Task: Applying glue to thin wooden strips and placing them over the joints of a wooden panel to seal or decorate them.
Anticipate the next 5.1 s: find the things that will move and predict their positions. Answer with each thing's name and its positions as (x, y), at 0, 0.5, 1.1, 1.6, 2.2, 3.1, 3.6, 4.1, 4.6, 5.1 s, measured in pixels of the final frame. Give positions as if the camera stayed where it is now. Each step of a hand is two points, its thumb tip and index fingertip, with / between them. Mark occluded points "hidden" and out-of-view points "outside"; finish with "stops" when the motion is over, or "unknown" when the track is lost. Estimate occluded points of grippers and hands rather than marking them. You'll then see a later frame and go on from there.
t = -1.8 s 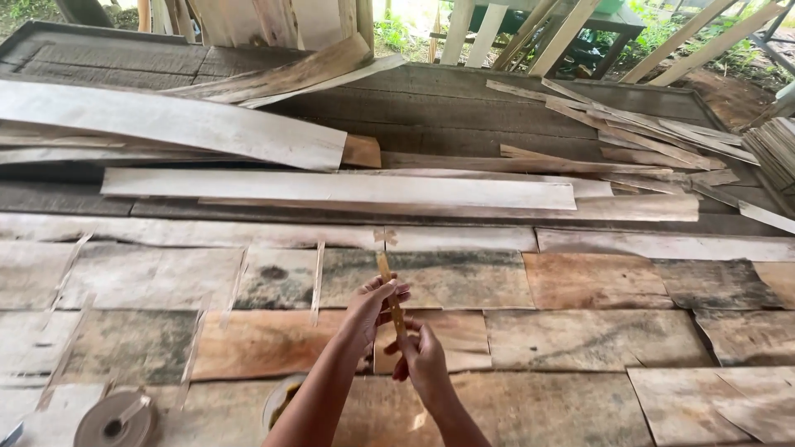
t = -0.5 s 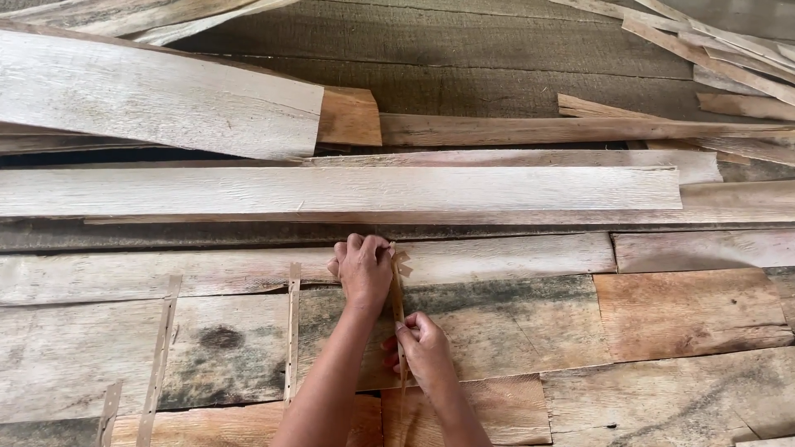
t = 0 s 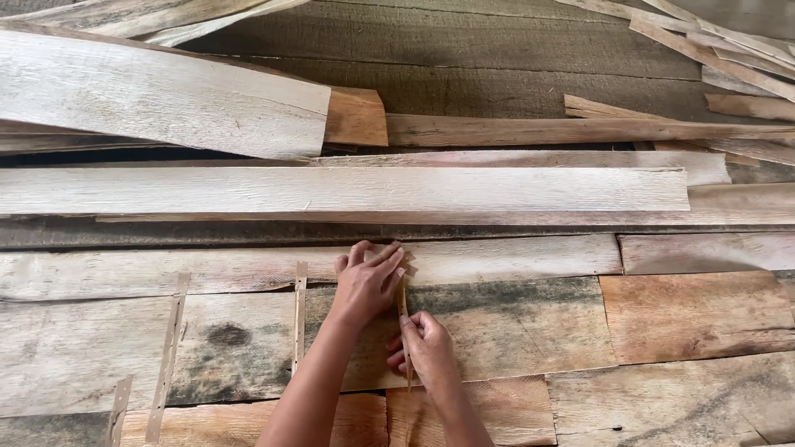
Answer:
brown perforated paper tape strip: (405, 325) (402, 343) (402, 344) (405, 352) (415, 352) (447, 339) (456, 379) (457, 392) outside outside
left hand: (401, 272)/(399, 252) (400, 275)/(399, 256) (401, 284)/(399, 256) (411, 313)/(400, 255) (408, 306)/(396, 252) (407, 316)/(388, 244) (407, 301)/(402, 254) (400, 268)/(403, 248) outside outside
right hand: (401, 323)/(401, 331) (399, 324)/(397, 337) (400, 327)/(398, 336) (399, 324)/(396, 335) (422, 291)/(422, 287) (392, 253)/(436, 232) (402, 279)/(433, 255) (402, 313)/(431, 279) outside outside

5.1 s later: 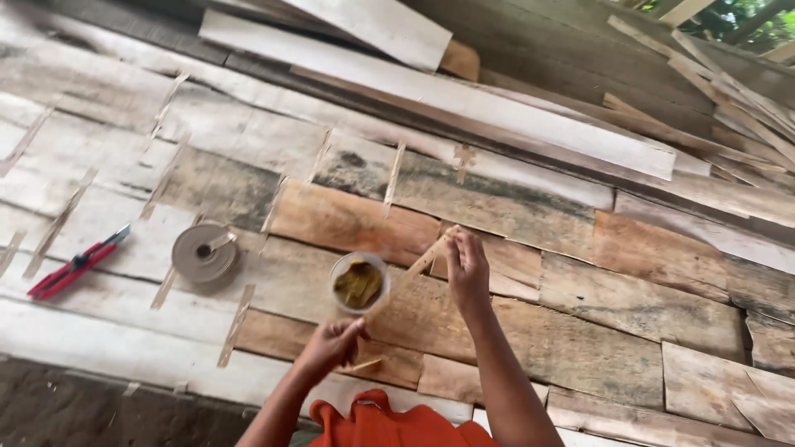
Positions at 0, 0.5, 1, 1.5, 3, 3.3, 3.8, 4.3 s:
brown perforated paper tape strip: (412, 271) (370, 239) (356, 297) (423, 283) (440, 278) (439, 279) (446, 276) (446, 283)
left hand: (361, 323)/(367, 342) (336, 289)/(342, 307) (341, 308)/(338, 343) (416, 330)/(430, 326) (447, 227)/(442, 224) (447, 228)/(443, 218) (438, 226)/(445, 219) (434, 248)/(435, 227)
right hand: (449, 245)/(451, 238) (344, 316)/(338, 277) (333, 307)/(335, 276) (423, 272)/(408, 273) (436, 291)/(429, 295) (434, 291)/(428, 296) (438, 288)/(443, 290) (432, 273)/(452, 268)

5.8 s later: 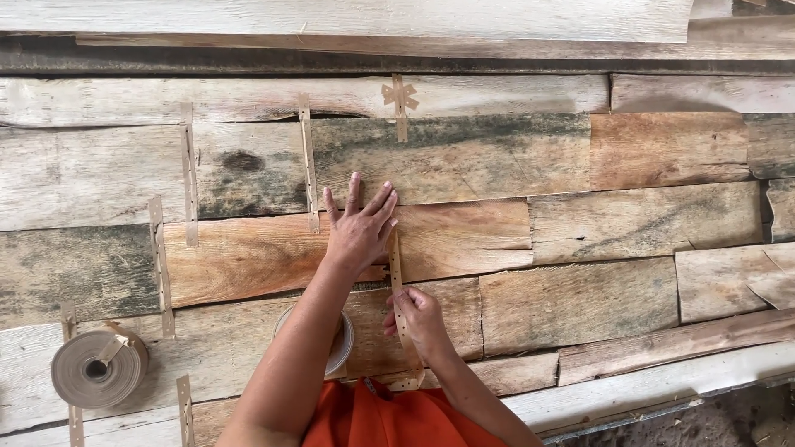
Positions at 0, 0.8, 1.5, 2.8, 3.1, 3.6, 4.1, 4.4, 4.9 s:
brown perforated paper tape strip: (397, 288) (398, 291) (400, 300) (399, 305) (399, 305) (401, 311) (403, 315) (409, 324) (411, 319)
left hand: (394, 222)/(395, 196) (399, 232)/(395, 194) (399, 243)/(400, 209) (403, 256)/(405, 213) (407, 267)/(405, 230) (402, 279)/(404, 232) (402, 290)/(404, 233) (403, 291)/(404, 233) (407, 283)/(405, 229)
right hand: (398, 290)/(390, 303) (396, 286)/(392, 303) (397, 286)/(393, 303) (398, 286)/(394, 306) (397, 289)/(393, 308) (406, 300)/(405, 316) (401, 302)/(399, 315) (407, 307)/(419, 315) (304, 384)/(305, 351)

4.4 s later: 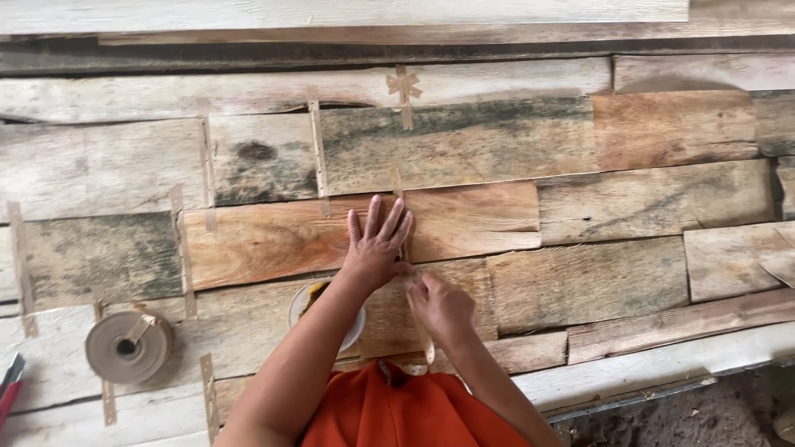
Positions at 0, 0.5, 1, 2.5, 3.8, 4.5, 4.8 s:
brown perforated paper tape strip: (415, 304) (416, 299) (407, 278) (408, 310) (453, 278) (525, 169) (503, 169)
left hand: (408, 273)/(408, 216) (412, 264)/(409, 212) (409, 268)/(409, 217) (410, 274)/(408, 213) (414, 267)/(404, 198) (400, 229)/(396, 192) (404, 225)/(390, 190)
right hand: (412, 288)/(425, 297) (313, 356)/(313, 325) (375, 322)/(380, 317) (413, 283)/(424, 276) (459, 201)/(486, 189) (532, 161)/(556, 156) (408, 201)/(442, 172)

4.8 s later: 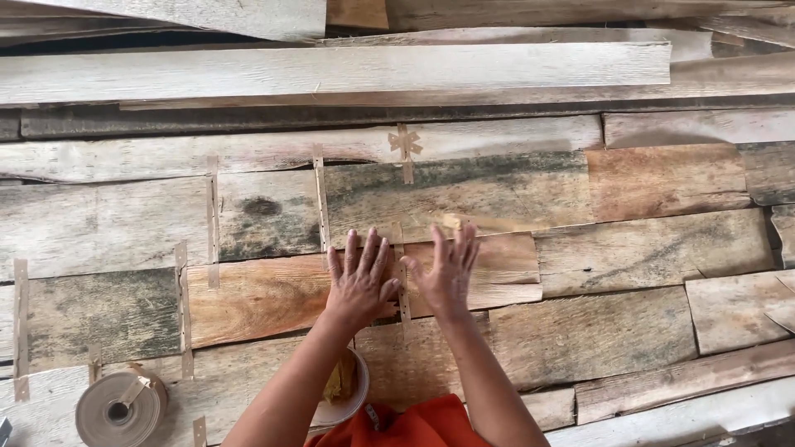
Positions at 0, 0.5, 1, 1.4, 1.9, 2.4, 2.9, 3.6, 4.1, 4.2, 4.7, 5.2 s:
brown perforated paper tape strip: (491, 223) (485, 215) (459, 183) (464, 199) (473, 225) (472, 276) (484, 259) (440, 189) (480, 203) (480, 206) (480, 225) (453, 296)
left hand: (396, 278)/(382, 243) (401, 284)/(389, 242) (389, 276)/(393, 247) (389, 303)/(390, 247) unknown
right hand: (400, 255)/(433, 226) (393, 252)/(424, 223) (394, 285)/(416, 242) (393, 304)/(418, 260) (386, 341)/(413, 284) (387, 256)/(418, 221) (384, 241)/(418, 208) (382, 224)/(417, 189) (384, 275)/(413, 229) (386, 281)/(415, 236) (383, 320)/(417, 264) (425, 344)/(428, 326)

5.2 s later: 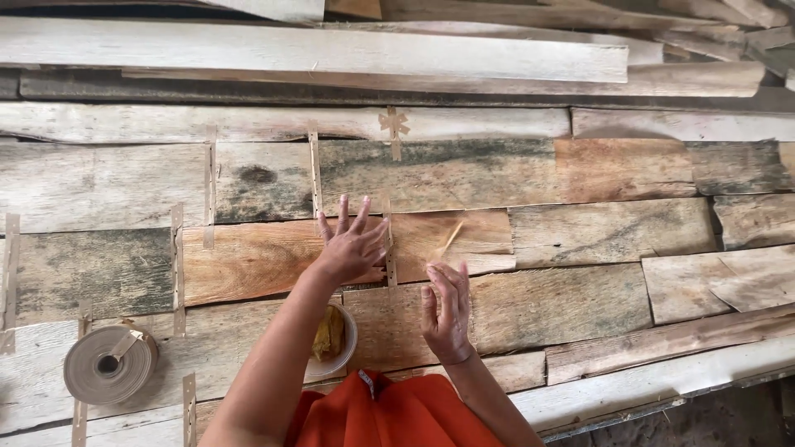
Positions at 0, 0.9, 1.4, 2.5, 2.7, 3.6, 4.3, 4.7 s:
brown perforated paper tape strip: (448, 242) (316, 304) (305, 287) (306, 369) (329, 338) (421, 305) (402, 276) (400, 273)
plastic cup with yellow sponge: (325, 338) (325, 338) (325, 338) (325, 338) (325, 338) (290, 315) (301, 324) (301, 324)
left hand: (386, 250)/(387, 221) (285, 357)/(300, 370) (276, 349)/(285, 368) (262, 357)/(259, 375) (276, 361)/(281, 313) (324, 349)/(330, 307) (372, 265)/(394, 229) (375, 262)/(395, 234)
right hand: (423, 287)/(426, 269) (348, 267)/(344, 234) (301, 360)/(285, 320) (323, 370)/(326, 379) (323, 337)/(328, 344) (422, 306)/(415, 304) (402, 278)/(397, 283) (400, 280)/(396, 287)

